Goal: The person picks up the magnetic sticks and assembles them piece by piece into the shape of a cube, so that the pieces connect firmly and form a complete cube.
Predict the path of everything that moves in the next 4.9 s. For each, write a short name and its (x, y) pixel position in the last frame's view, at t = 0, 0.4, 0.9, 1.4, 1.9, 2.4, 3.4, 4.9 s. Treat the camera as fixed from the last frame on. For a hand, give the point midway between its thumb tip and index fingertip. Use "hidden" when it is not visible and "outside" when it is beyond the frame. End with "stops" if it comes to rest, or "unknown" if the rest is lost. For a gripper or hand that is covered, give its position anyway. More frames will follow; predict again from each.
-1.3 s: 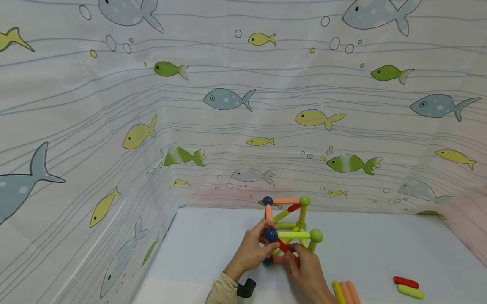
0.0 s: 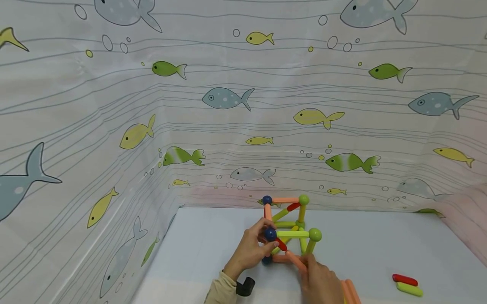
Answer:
long orange magnetic stick: (297, 261) (295, 258) (292, 253) (292, 252) (291, 250) (294, 250) (293, 250) (283, 210)
left hand: (273, 237) (274, 237) (272, 237) (273, 238) (273, 239) (275, 239) (265, 234) (257, 226)
right hand: (296, 269) (292, 259) (287, 253) (287, 251) (285, 248) (305, 248) (300, 256) (304, 271)

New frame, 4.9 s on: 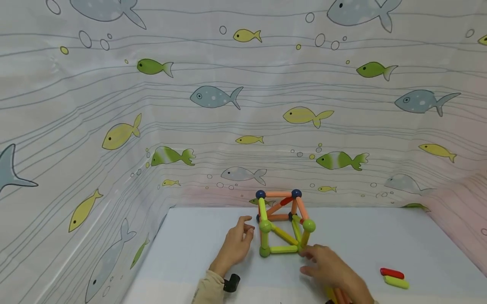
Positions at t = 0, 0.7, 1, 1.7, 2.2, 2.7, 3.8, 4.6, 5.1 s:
long yellow magnetic stick: (331, 295) (331, 295) (327, 288) (326, 238) (323, 215) (286, 227) (290, 228) (290, 228) (284, 227)
left hand: (248, 225) (269, 227) (268, 227) (267, 228) (266, 229) (266, 229) (273, 232) stops
right hand: (295, 268) (324, 284) (319, 283) (328, 237) (324, 216) (290, 227) (293, 229) (303, 223) (310, 227)

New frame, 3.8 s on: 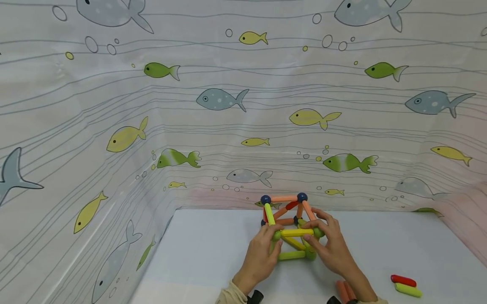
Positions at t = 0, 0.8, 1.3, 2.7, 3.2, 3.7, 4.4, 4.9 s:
short red magnetic stick: (403, 280) (403, 280) (403, 280) hidden (371, 228) (312, 238) (284, 245) (278, 242)
left hand: (279, 236) (278, 235) (277, 234) (269, 231) stops
right hand: (299, 233) (310, 227) (317, 231) unknown

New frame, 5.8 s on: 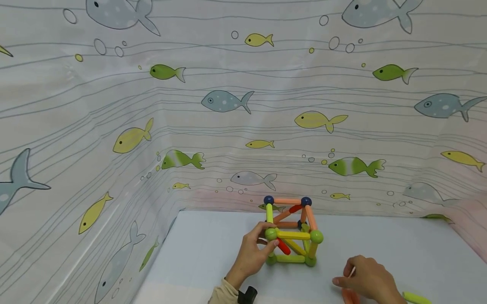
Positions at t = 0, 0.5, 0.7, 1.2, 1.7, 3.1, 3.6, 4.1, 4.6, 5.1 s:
long orange magnetic stick: (347, 296) (346, 291) (344, 287) (315, 267) (299, 265) (297, 264) (305, 266) (300, 266) (298, 264) (298, 257)
right hand: (336, 283) (343, 295) (337, 286) (305, 267) (289, 260) (300, 271) (302, 271) (293, 270) (289, 262) (290, 256)

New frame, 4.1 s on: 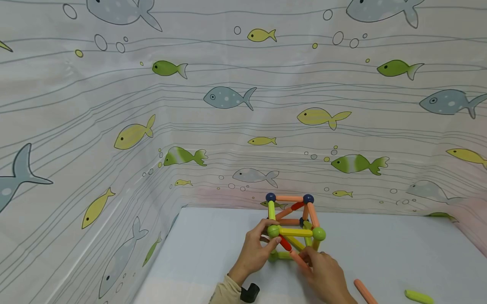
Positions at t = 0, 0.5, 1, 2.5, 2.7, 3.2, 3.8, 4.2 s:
long orange magnetic stick: (301, 263) (300, 261) (299, 254) (296, 248) stops
right hand: (294, 266) (291, 258) (292, 252) (289, 249) (288, 248) (284, 246) (286, 246) (296, 250)

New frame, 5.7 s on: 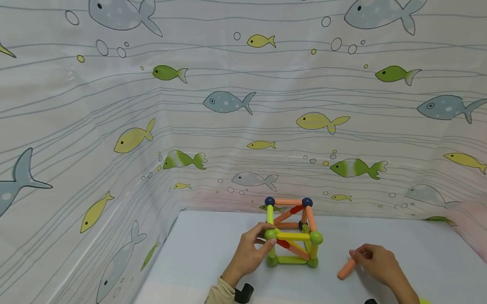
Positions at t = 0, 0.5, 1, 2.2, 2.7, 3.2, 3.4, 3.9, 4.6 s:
long orange magnetic stick: (348, 268) (338, 229) (303, 211) (285, 220) stops
short lime-green magnetic stick: (424, 301) (424, 301) (424, 301) (424, 301) (405, 285) (390, 272) (373, 244) (334, 205) (304, 204)
right hand: (349, 253) (346, 221) (310, 201) (325, 214) unknown

